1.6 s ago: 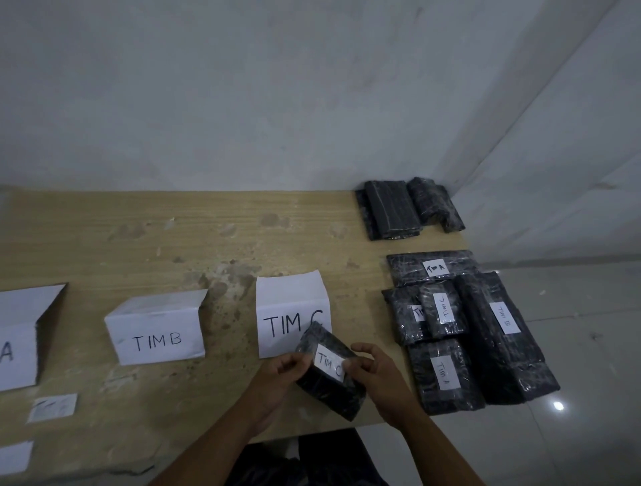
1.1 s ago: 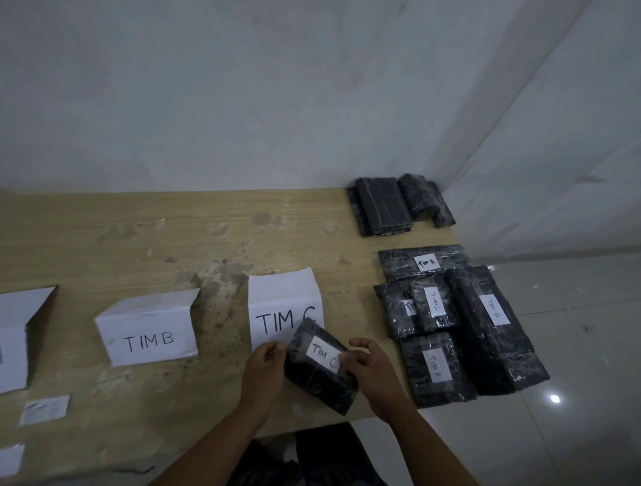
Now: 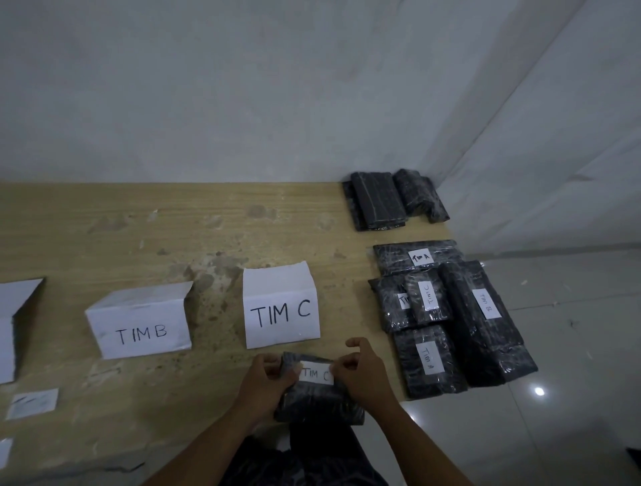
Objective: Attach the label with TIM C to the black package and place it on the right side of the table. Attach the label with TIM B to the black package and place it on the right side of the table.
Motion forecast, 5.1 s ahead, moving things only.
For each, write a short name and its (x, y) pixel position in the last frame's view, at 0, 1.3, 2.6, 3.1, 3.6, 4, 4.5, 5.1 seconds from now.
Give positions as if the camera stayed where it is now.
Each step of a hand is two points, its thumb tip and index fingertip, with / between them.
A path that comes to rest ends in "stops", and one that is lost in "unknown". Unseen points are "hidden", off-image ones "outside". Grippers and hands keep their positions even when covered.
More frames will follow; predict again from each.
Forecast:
small black package with TIM C label: (319, 391) (442, 289) (427, 239) stops
wide black wrapped package: (378, 198) (378, 198) (378, 198) (382, 196) (383, 186) (365, 216) (267, 376) (251, 395)
left hand: (302, 367)/(284, 362) (415, 252)/(405, 267) (389, 232)/(384, 250) (374, 221)/(372, 228) (353, 220)/(346, 226) (291, 223)/(292, 230) (226, 368)/(223, 371) (201, 398)/(202, 393)
right hand: (332, 367)/(345, 347) (465, 316)/(474, 311) (445, 217)/(450, 221) (390, 197)/(413, 190) (387, 187)/(398, 186) (392, 200)/(393, 212) (301, 344)/(308, 353) (289, 373)/(303, 363)

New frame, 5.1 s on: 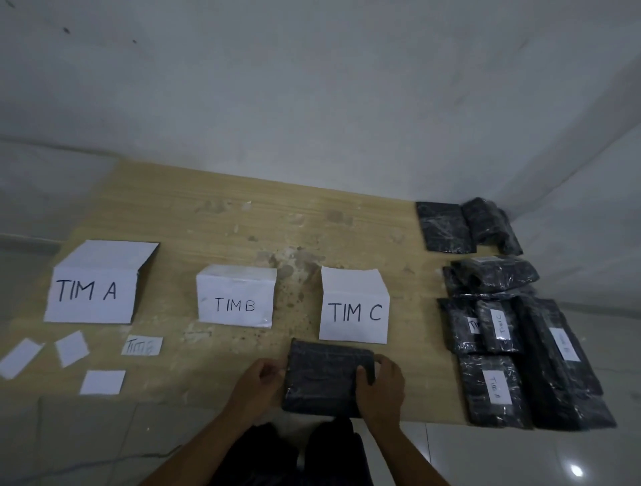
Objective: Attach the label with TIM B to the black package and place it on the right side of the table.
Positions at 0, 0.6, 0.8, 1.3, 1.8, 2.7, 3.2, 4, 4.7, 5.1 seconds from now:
wide black wrapped package: (329, 379) (327, 364) (327, 364) (327, 364) (327, 364) (327, 364) (327, 364) (327, 364) (327, 364) (334, 375)
TIM B paper label: (142, 346) (142, 346) (139, 345) (164, 362) (167, 361) (201, 361) (223, 362) (335, 370) (331, 379) (331, 381)
left hand: (282, 372)/(282, 369) (119, 388)/(118, 383) (88, 406)/(90, 403) (108, 401)/(108, 398) (115, 401)/(118, 397) (103, 402)/(105, 399) (200, 357)/(196, 349) (323, 358)/(324, 368) (313, 377)/(303, 366) (311, 375)/(303, 367)
right hand: (359, 369)/(370, 363) (176, 398)/(158, 371) (154, 386)/(134, 351) (184, 367)/(176, 355) (166, 372)/(175, 348) (194, 360)/(191, 360) (232, 358)/(232, 367) (352, 379)/(350, 370) (356, 370)/(361, 360) (355, 375)/(362, 365)

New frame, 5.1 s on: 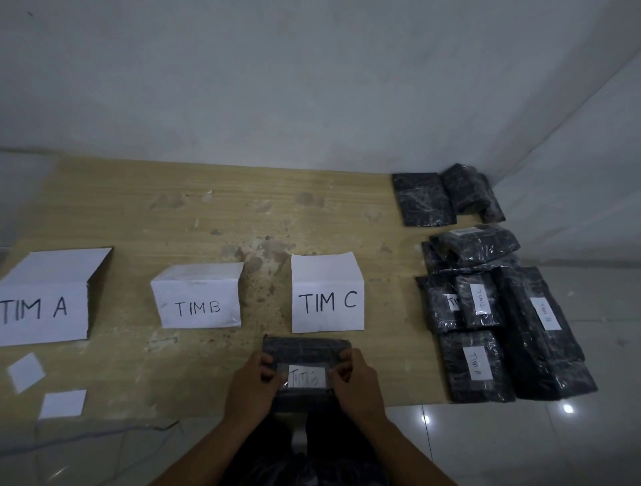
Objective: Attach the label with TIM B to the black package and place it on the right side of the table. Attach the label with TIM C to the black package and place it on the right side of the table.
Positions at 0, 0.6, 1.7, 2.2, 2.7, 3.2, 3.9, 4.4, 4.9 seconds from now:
wide black wrapped package: (306, 374) (305, 376) (457, 323) (495, 291) stops
TIM B paper label: (306, 377) (302, 377) (458, 325) (505, 292) stops
small black wrapped box: (463, 186) (463, 186) (463, 186) (463, 186) (463, 186) (464, 187) (463, 185) (434, 207) (322, 352)
left hand: (284, 374)/(274, 366) (296, 369)/(276, 360) (441, 302)/(433, 287) (478, 286)/(461, 282) (466, 283)/(455, 284) (452, 226)/(447, 226) (425, 226)/(423, 226) (403, 223)/(401, 228) (302, 348)/(293, 348)
right hand: (330, 369)/(337, 357) (314, 365)/(348, 348) (506, 330)/(517, 314) (544, 276)/(545, 268) (546, 268)/(543, 270) (485, 196)/(495, 195) (477, 176)/(502, 177) (499, 194)/(480, 209) (354, 337)/(352, 330)

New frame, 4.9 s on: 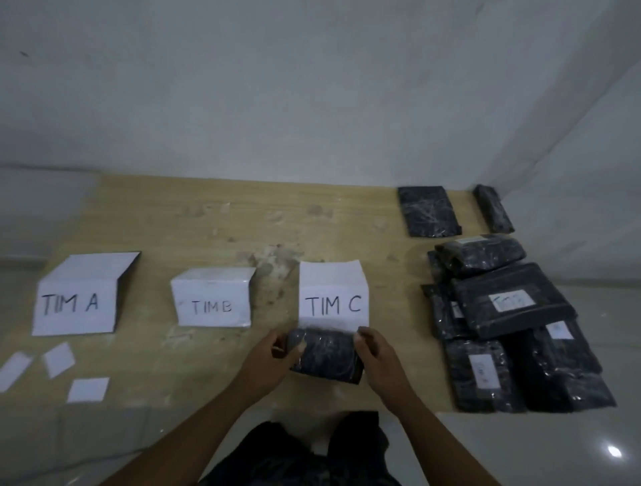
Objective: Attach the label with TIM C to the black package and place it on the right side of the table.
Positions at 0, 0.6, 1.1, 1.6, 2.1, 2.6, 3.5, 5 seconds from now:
small black wrapped box: (327, 354) (284, 386) (269, 382) stops
TIM C paper label: (88, 390) (88, 390) (88, 390) (80, 390) (122, 412) (144, 388) (184, 369) (204, 351)
blank white paper label: (59, 360) (59, 360) (59, 360) (59, 360) (76, 406) (117, 406) (162, 354) (140, 363)
left hand: (304, 343)/(296, 345) (265, 384)/(257, 374) (177, 376)/(173, 372) (57, 419)/(56, 419) (50, 419)/(51, 415) (104, 398)/(117, 411) (157, 360)/(146, 366) (144, 371)/(130, 380)
right hand: (355, 336)/(355, 331) (312, 362)/(322, 340) (212, 370)/(208, 355) (107, 423)/(78, 401) (150, 414)/(139, 415) (158, 385)/(155, 385) (175, 379)/(180, 362) (209, 333)/(208, 335)

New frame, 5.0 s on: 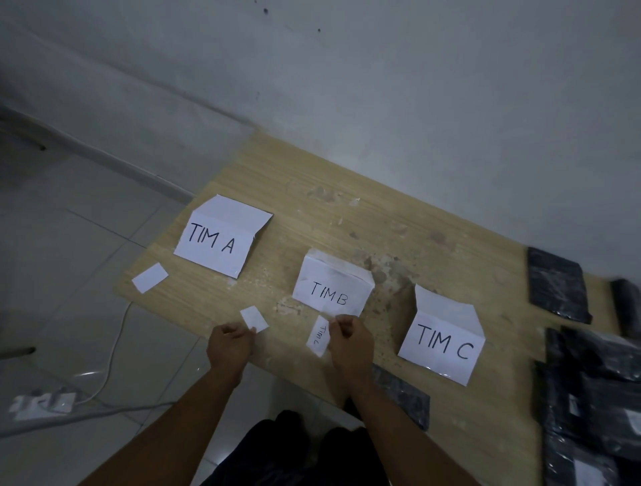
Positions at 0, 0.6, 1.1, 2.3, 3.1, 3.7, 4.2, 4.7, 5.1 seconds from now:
TIM C paper label: (319, 336) (393, 368) (401, 389) (422, 388) (420, 383) (421, 381) (424, 378) (439, 385) (430, 384)
left hand: (258, 327)/(242, 329) (319, 344)/(315, 336) (381, 367)/(366, 370) (398, 361)/(408, 366) (410, 374)/(395, 352) (404, 354)/(400, 356) (400, 351)/(399, 359) (426, 358)/(418, 361) (411, 351)/(410, 359)
right hand: (333, 322)/(334, 324) (405, 366)/(407, 365) (407, 395)/(420, 393) (423, 395)/(437, 386) (418, 390)/(422, 391) (415, 386)/(421, 388) (421, 386)/(424, 384) (432, 387)/(434, 381) (429, 376)/(429, 393)

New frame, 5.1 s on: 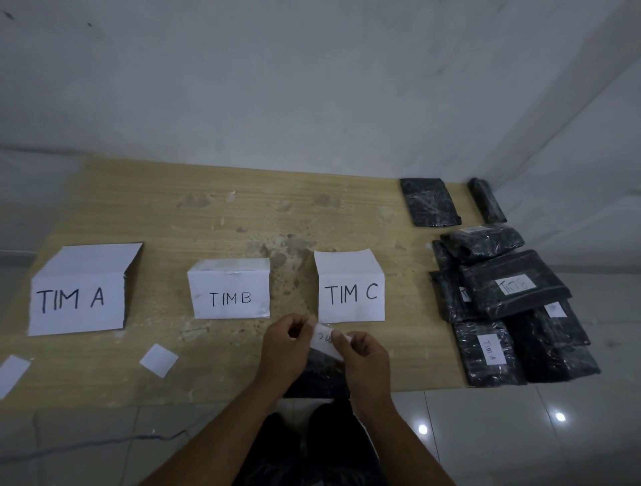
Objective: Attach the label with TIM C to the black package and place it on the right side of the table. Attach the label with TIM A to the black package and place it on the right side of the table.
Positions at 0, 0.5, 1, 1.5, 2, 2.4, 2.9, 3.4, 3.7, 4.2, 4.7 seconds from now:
small black wrapped box: (317, 376) (317, 376) (317, 376) (317, 376) (320, 369) (322, 364) (367, 353) (443, 281) (447, 246) (444, 233) (437, 233)
TIM C paper label: (327, 341) (332, 337) (323, 353) (318, 358) (319, 359) (324, 360) (362, 349) (435, 286) (442, 255) (438, 241) (427, 239)
left hand: (311, 317)/(314, 325) (323, 319)/(322, 326) (304, 339)/(303, 344) (304, 354)/(291, 359) (302, 349)/(293, 362) (317, 341)/(300, 356) (339, 319)/(344, 327) (410, 254)/(412, 281) (423, 254)/(405, 257) (435, 245)/(431, 255) (434, 252)/(428, 250)
right hand: (331, 333)/(336, 347) (339, 329)/(338, 332) (336, 345)/(344, 339) (332, 344)/(338, 337) (337, 348)/(349, 340) (322, 345)/(344, 337) (406, 339)/(393, 339) (465, 272)/(462, 263) (449, 230)/(446, 221) (429, 220)/(425, 218) (438, 200)/(452, 192)

